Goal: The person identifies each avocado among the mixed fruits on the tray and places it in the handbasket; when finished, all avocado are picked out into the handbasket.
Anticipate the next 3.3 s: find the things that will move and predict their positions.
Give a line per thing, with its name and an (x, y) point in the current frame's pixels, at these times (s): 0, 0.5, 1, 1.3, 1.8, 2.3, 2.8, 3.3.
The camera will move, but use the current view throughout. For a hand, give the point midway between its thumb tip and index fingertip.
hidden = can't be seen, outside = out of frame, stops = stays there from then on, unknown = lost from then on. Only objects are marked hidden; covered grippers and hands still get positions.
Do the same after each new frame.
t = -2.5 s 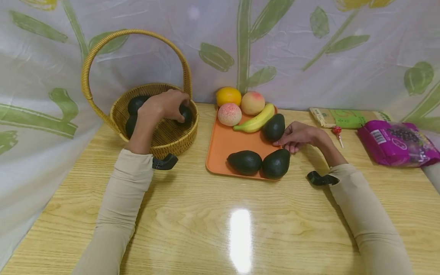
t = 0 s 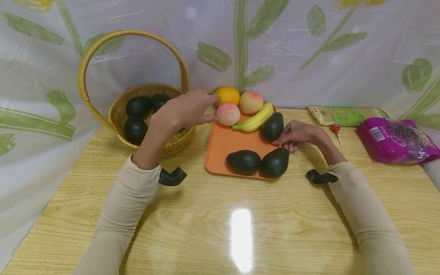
dark green avocado: (243, 161) (243, 161) (243, 161) (245, 163) (235, 160) (235, 153) (232, 155) (236, 138)
left hand: (213, 116) (230, 135) (250, 156) (247, 165) (241, 161) (240, 153) (238, 154) (242, 137)

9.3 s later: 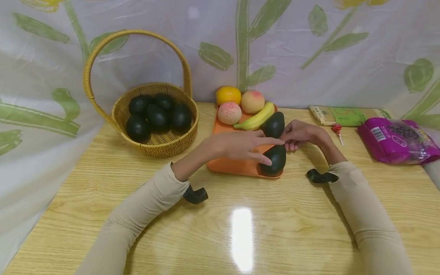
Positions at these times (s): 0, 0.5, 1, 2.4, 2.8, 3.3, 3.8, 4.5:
dark green avocado: (273, 160) (271, 161) (270, 162) (239, 136) (212, 122) (178, 115) (149, 132) (152, 133)
left hand: (271, 153) (271, 163) (271, 167) (245, 138) (219, 126) (182, 119) (158, 128) (152, 134)

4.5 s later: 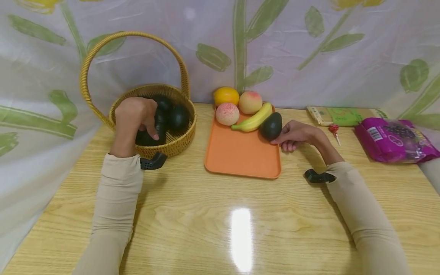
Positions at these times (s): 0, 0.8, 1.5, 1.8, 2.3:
left hand: (150, 135) (150, 131) (156, 129) (156, 129) (158, 125)

